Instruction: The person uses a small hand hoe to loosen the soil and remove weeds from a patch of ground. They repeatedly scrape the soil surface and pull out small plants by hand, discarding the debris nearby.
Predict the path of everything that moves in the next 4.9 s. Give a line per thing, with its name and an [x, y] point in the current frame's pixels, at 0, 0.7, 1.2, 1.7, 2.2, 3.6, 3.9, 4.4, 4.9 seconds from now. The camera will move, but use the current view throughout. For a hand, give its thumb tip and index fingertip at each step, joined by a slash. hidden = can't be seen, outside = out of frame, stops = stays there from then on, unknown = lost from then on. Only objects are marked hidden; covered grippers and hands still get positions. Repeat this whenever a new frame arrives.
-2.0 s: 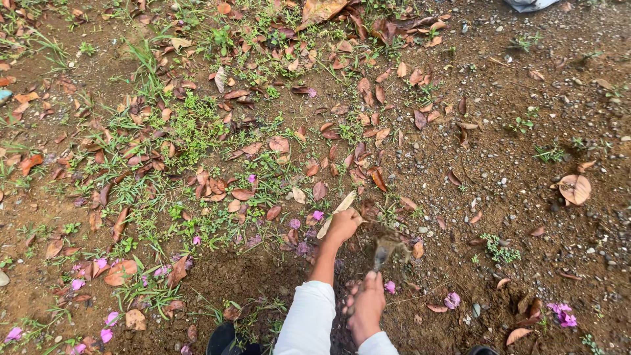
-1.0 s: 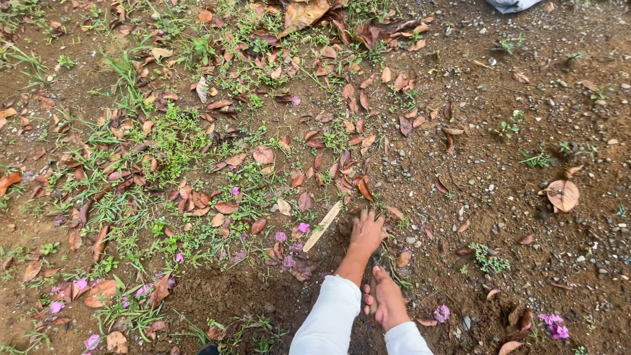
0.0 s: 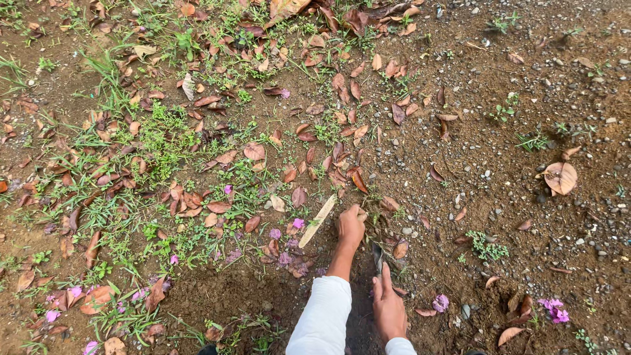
small metal hand hoe (trowel): [378, 260] [379, 259] [368, 262] [287, 264] [210, 308] [184, 343] [177, 340] [176, 336] [192, 328]
left hand: [361, 216]/[361, 215] [365, 220]/[365, 217] [348, 234]/[350, 230] [251, 264]/[250, 251] [196, 307]/[198, 298] [174, 322]/[175, 303] [188, 300]/[178, 291] [184, 297]/[188, 297] [179, 299]/[184, 300]
right hand: [376, 279]/[388, 262] [387, 275]/[385, 279] [371, 293]/[376, 266] [300, 295]/[311, 286] [220, 326]/[224, 301] [190, 344]/[190, 347] [180, 348]/[186, 347] [186, 349]/[200, 333] [206, 344]/[213, 322]

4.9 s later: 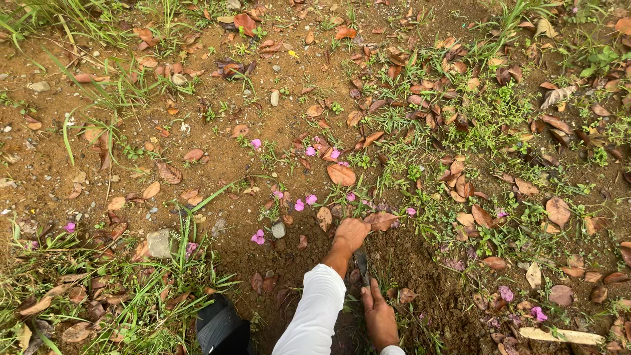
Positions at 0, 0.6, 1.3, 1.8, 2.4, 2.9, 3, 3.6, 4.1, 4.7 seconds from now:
small metal hand hoe (trowel): [362, 265] [371, 275] [364, 262] [395, 254] [404, 247] [396, 232] [390, 227] [389, 232] [380, 236] [383, 238]
reddish-brown dry leaf: [380, 221] [380, 221] [365, 229] [354, 234] hidden hidden hidden [344, 254] [329, 240] [330, 242]
left hand: [361, 229]/[361, 233] [340, 230]/[341, 230] [334, 263]/[331, 261] [353, 244]/[355, 248] [371, 235]/[370, 230] [357, 230]/[355, 225] [349, 236]/[349, 229] [335, 245]/[337, 242] [357, 235]/[357, 224] [355, 229]/[357, 235]
right hand: [365, 290]/[375, 279] [375, 300]/[384, 281] [372, 282]/[370, 261] [420, 263]/[418, 262] [431, 257]/[427, 252] [416, 246]/[408, 228] [416, 241]/[396, 221] [415, 238]/[412, 229] [399, 241]/[398, 237] [413, 256]/[406, 237]

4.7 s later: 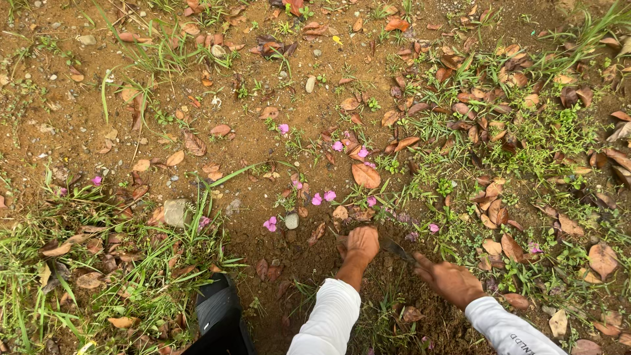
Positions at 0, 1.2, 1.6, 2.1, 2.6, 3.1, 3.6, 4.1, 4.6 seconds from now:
small metal hand hoe (trowel): [397, 251] [391, 249] [405, 248] [400, 250] [405, 250] [407, 235] [385, 252] [381, 246] [393, 235]
reddish-brown dry leaf: [342, 245] [329, 267] [329, 267] [329, 267] [329, 267] [305, 256] [301, 263] stops
left hand: [370, 236]/[371, 243] [384, 230]/[383, 221] [377, 221]/[376, 221] [375, 227]/[381, 229] [372, 229]/[377, 235] [344, 267]/[331, 277] [327, 230]/[323, 221] [352, 228]/[354, 224] [340, 244]/[333, 241]
right hand: [426, 278]/[422, 256] [398, 268]/[401, 258] [453, 272]/[416, 265] [415, 267]/[416, 260] [445, 275]/[417, 254] [429, 255]/[423, 234] [405, 272]/[405, 264] [398, 263]/[403, 252] [422, 250]/[421, 241]

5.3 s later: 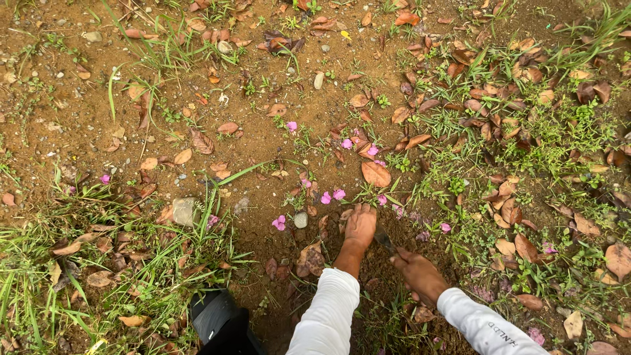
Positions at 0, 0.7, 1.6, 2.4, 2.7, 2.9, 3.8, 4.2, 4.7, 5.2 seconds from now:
small metal hand hoe (trowel): [385, 242] [388, 241] [348, 263] [347, 255] [339, 270] [329, 268] [346, 253] [332, 250] [316, 255] [318, 254]
small tan dry leaf: [345, 219] [331, 237] [323, 287] stops
pink three-petal flower: [279, 223] [279, 223] [279, 223] [279, 223] [279, 223] [279, 223] [279, 223] [293, 220] hidden hidden
left hand: [367, 219]/[370, 211] [343, 255]/[344, 246] [317, 254]/[310, 251] [295, 250]/[295, 243] [310, 244]/[316, 230] [309, 238]/[309, 226] [317, 243]/[315, 246] [293, 218]/[299, 219] [312, 227]/[312, 214] [311, 227]/[304, 218]
right hand: [392, 259]/[399, 248] [422, 258]/[401, 239] [364, 293]/[366, 273] [356, 276]/[355, 262] [354, 289]/[357, 280] [341, 285]/[340, 278] [360, 275]/[362, 264] [350, 277]/[353, 262] [321, 269]/[322, 263] [324, 279]/[332, 265]

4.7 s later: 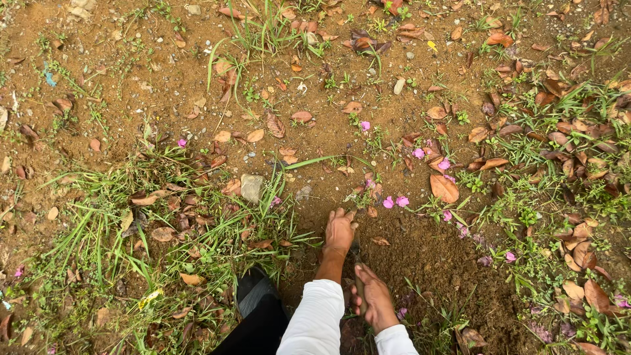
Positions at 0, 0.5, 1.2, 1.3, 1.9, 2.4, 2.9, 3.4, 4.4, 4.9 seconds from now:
small metal hand hoe (trowel): [356, 254] [356, 254] [363, 244] [360, 244] [364, 241] [366, 242] [369, 238] [372, 241] [365, 244] [367, 254]
small weed clump with soil: hidden hidden hidden hidden [362, 198] [356, 201] [343, 208] [343, 208] hidden hidden
left hand: [351, 226]/[353, 214] [348, 227]/[343, 216] [346, 220]/[347, 221] [351, 221]/[346, 223] [365, 213]/[361, 197] [350, 204]/[349, 196] [346, 211]/[347, 208] [341, 214]/[343, 202] [356, 211]/[354, 206] [357, 228]/[354, 227]
right hand: [360, 268]/[359, 263] [359, 279]/[368, 267] [368, 264]/[368, 259] [368, 260]/[367, 257] [366, 257]/[369, 253] [366, 259]/[376, 248] [375, 261]/[381, 247] [389, 256]/[386, 251] [362, 258]/[371, 245] [371, 267]/[375, 259]

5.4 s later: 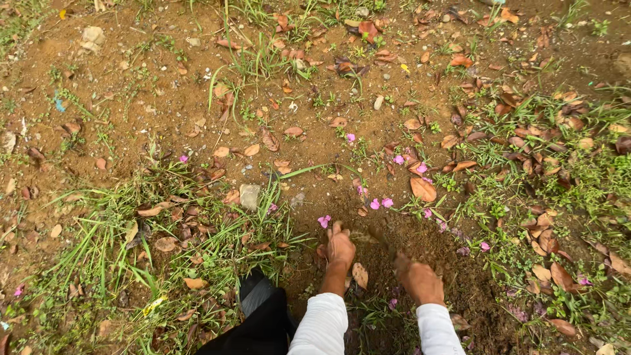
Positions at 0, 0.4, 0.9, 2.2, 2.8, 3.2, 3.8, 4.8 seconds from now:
small metal hand hoe (trowel): [388, 246] [402, 244] [394, 240] [388, 257] [391, 254] [403, 242] stops
left hand: [345, 243]/[350, 232] [345, 233]/[342, 230] [366, 230]/[370, 222] [349, 273]/[359, 253] [358, 262]/[354, 249] [380, 227]/[375, 219] [396, 224]/[392, 210] [386, 216]/[386, 218]
right hand: [399, 260]/[404, 259] [412, 259]/[415, 251] [409, 249]/[413, 260] [393, 274]/[398, 262] [396, 270]/[390, 274] [403, 257]/[398, 264] [399, 254]/[393, 259] [396, 260]/[403, 253]

